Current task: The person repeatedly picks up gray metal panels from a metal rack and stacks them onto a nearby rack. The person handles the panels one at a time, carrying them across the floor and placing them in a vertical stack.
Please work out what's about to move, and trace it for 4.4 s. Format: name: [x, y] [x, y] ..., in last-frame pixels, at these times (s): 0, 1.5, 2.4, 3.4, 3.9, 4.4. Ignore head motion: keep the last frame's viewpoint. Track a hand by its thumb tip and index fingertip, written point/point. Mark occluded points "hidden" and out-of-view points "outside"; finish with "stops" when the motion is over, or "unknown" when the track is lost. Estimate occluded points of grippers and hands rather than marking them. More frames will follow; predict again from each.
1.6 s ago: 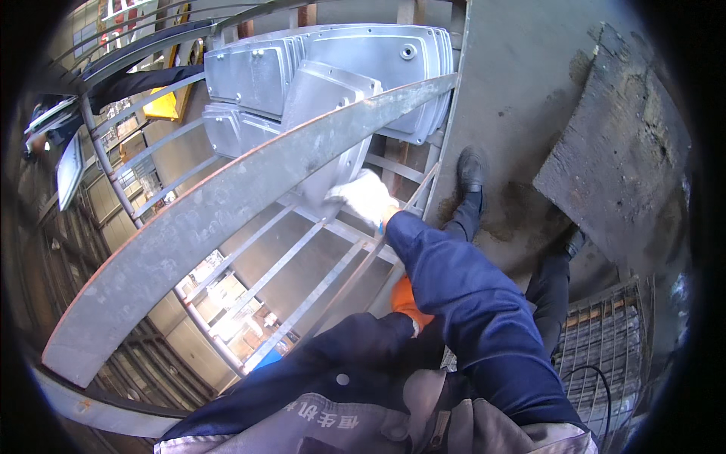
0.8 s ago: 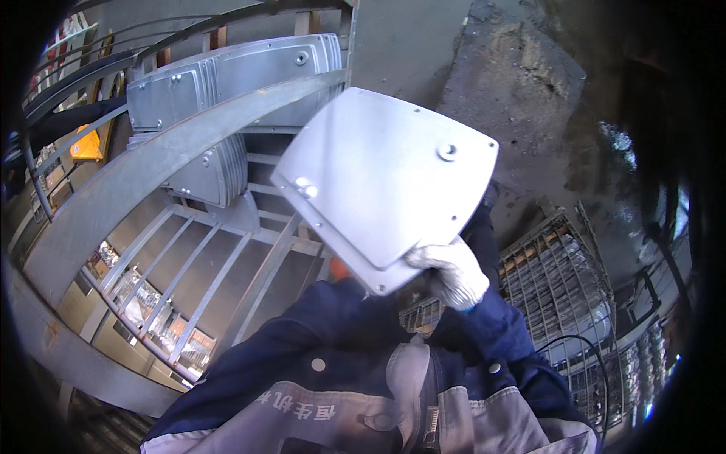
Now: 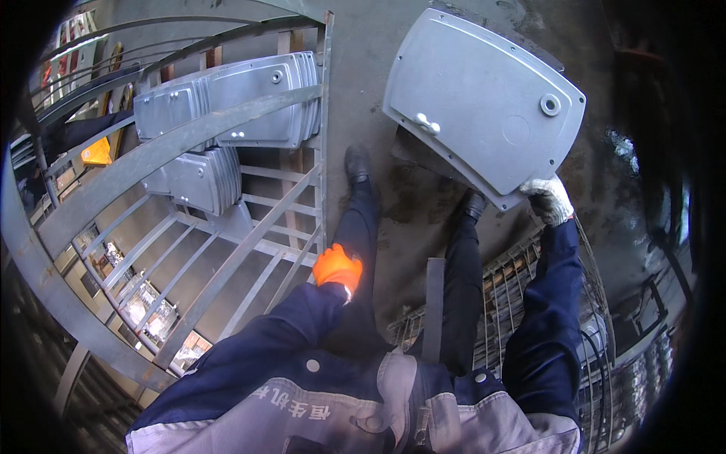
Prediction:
gray metal panel: [484, 104] [458, 94] [458, 94] hidden hidden hidden
gray metal panel: [252, 91] [248, 101] [251, 172] [458, 129] [481, 106] [485, 104]
left hand: [356, 259]/[338, 252] [341, 267]/[328, 256] [345, 270]/[332, 261] [351, 258]/[333, 251] [354, 257]/[339, 252] [349, 263]/[331, 251]
right hand: [526, 183]/[523, 168] [284, 122]/[299, 111] [273, 201]/[270, 193] [481, 229]/[480, 188] [537, 181]/[540, 167] [324, 150]/[329, 129]

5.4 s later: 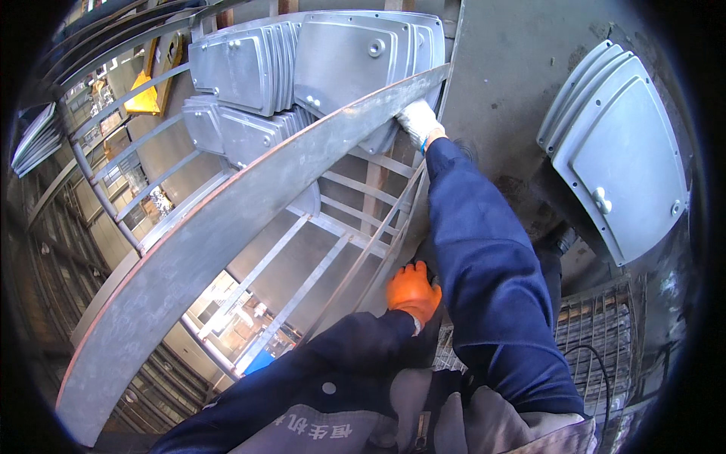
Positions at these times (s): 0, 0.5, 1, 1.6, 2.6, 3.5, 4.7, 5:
gray metal panel: [349, 70] [334, 111] [408, 181] [550, 272] [625, 162] [632, 181] stops
gray metal panel: hidden [385, 55] [385, 55] [385, 55] [385, 55] [385, 55] [365, 57] [368, 57]
left hand: [433, 284]/[420, 269] [428, 282]/[416, 268] [428, 285]/[416, 269] [451, 279]/[438, 262] [452, 279]/[436, 270] [439, 285]/[425, 266] [431, 279]/[418, 259] [434, 278]/[420, 259]
right hand: [384, 109]/[386, 100] [340, 161]/[344, 162] [402, 233]/[401, 218] [524, 350]/[528, 318] [631, 256]/[649, 232] [415, 104]/[418, 102] [407, 98]/[421, 98] [407, 98]/[418, 99]

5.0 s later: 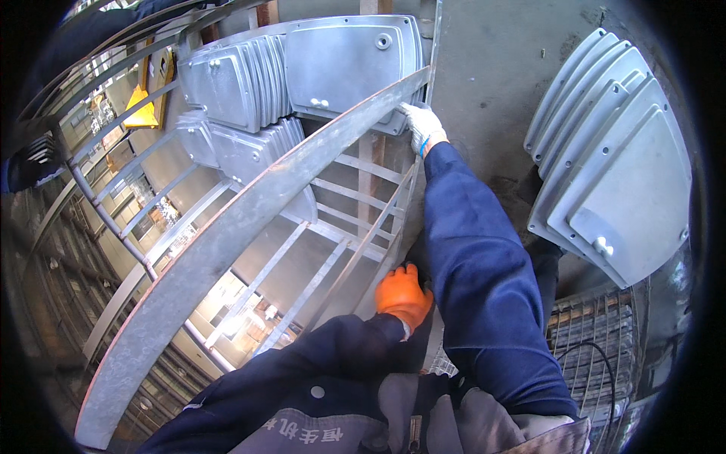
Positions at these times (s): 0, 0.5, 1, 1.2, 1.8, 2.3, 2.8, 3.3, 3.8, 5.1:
gray metal panel: [344, 68] [330, 72] [308, 99] [315, 148] [371, 183] [471, 361] [648, 300] [626, 180] [631, 194] [631, 194]
gray metal panel: hidden hidden [359, 68] [359, 68] [359, 68] [359, 68] [359, 68] [359, 68] [359, 68] [362, 83]
left hand: [424, 288]/[410, 268] [427, 291]/[412, 273] [421, 284]/[414, 271] [423, 293]/[415, 280] [425, 288]/[417, 279] [412, 259]/[414, 244] [478, 191]/[518, 171] [474, 155]/[475, 152] [367, 140]/[377, 135] [401, 145]/[385, 109]
right hand: [391, 104]/[404, 103] [362, 126]/[367, 118] [299, 170]/[310, 164] [303, 207]/[315, 209] [360, 227]/[361, 212] [450, 405]/[450, 388] [620, 408]/[633, 369] [625, 291]/[636, 269] [648, 193]/[676, 184] [665, 223]/[686, 212]

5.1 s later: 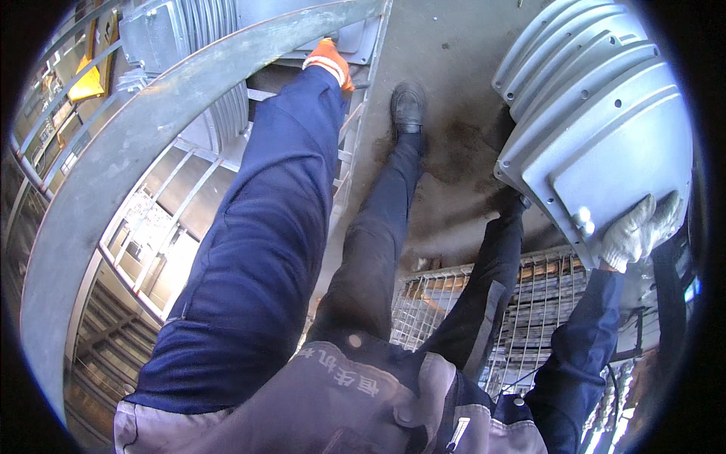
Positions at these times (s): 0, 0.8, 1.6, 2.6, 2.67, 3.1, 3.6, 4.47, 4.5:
gray metal panel: [306, 17] [288, 5] [323, 115] [562, 402] [604, 352] [622, 150] stops
left hand: [349, 84]/[332, 46] [275, 35]/[299, 25] [289, 144]/[290, 123] [457, 441]/[497, 395] [496, 414]/[530, 361] [554, 275]/[566, 270] [311, 70]/[330, 69] [311, 52]/[321, 57] [310, 52]/[315, 54]
right hand: [650, 194]/[674, 190] [643, 182]/[669, 181] [621, 148]/[655, 147] [551, 442]/[593, 376] [581, 420]/[619, 349] [645, 251]/[654, 231] [644, 123]/[674, 122] unknown

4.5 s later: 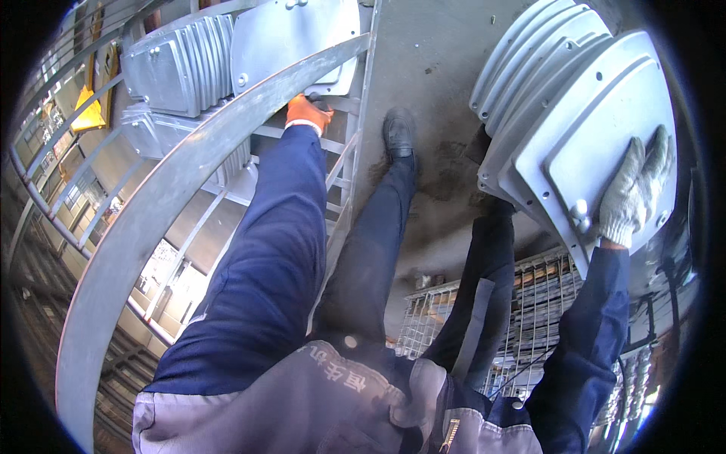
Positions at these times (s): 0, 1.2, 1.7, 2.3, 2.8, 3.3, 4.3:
gray metal panel: [289, 43] [420, 335] outside [651, 309] [628, 225] hidden hidden
stack of gray metal panels: hidden hidden hidden hidden hidden [544, 153] [557, 178]
left hand: [303, 86]/[308, 87] [327, 273]/[326, 247] outside [559, 270]/[541, 265] [464, 21]/[427, 24] outside/[434, 14] [488, 18]/[474, 48]
right hand: [637, 140]/[661, 128] [599, 207]/[627, 177] [563, 397]/[550, 371] [646, 278]/[658, 230] [632, 230]/[635, 227] [622, 195]/[604, 181] [606, 214]/[589, 197]

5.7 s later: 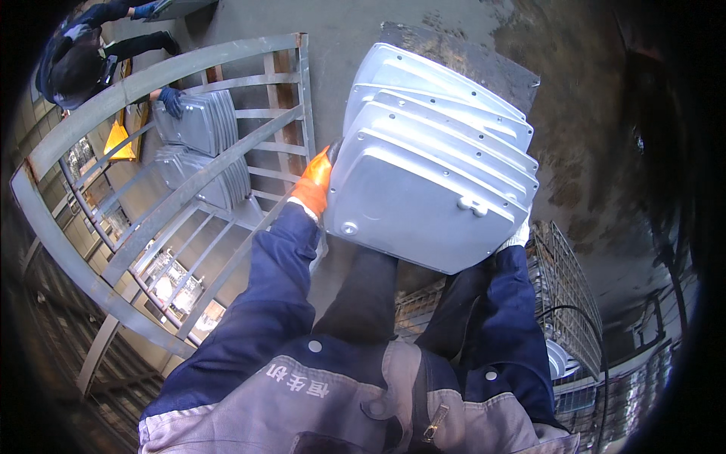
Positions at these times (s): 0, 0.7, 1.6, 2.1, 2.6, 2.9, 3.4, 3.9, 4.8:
stack of gray metal panels: [425, 199] [377, 232] [337, 264] [302, 262] [418, 350] [433, 310] [330, 436] outside outside
left hand: [336, 146]/[352, 150] [270, 218]/[273, 200] [237, 276]/[220, 250] [168, 273]/[186, 247] [118, 290]/[164, 270] [61, 331]/[84, 329] unknown
right hand: [529, 202]/[513, 189] [519, 209]/[503, 204] [544, 191]/[504, 173] [614, 219]/[540, 170] [651, 338]/[618, 274] [655, 255]/[620, 187] [512, 424]/[501, 354] [536, 434]/[556, 385] [518, 431]/[545, 392]

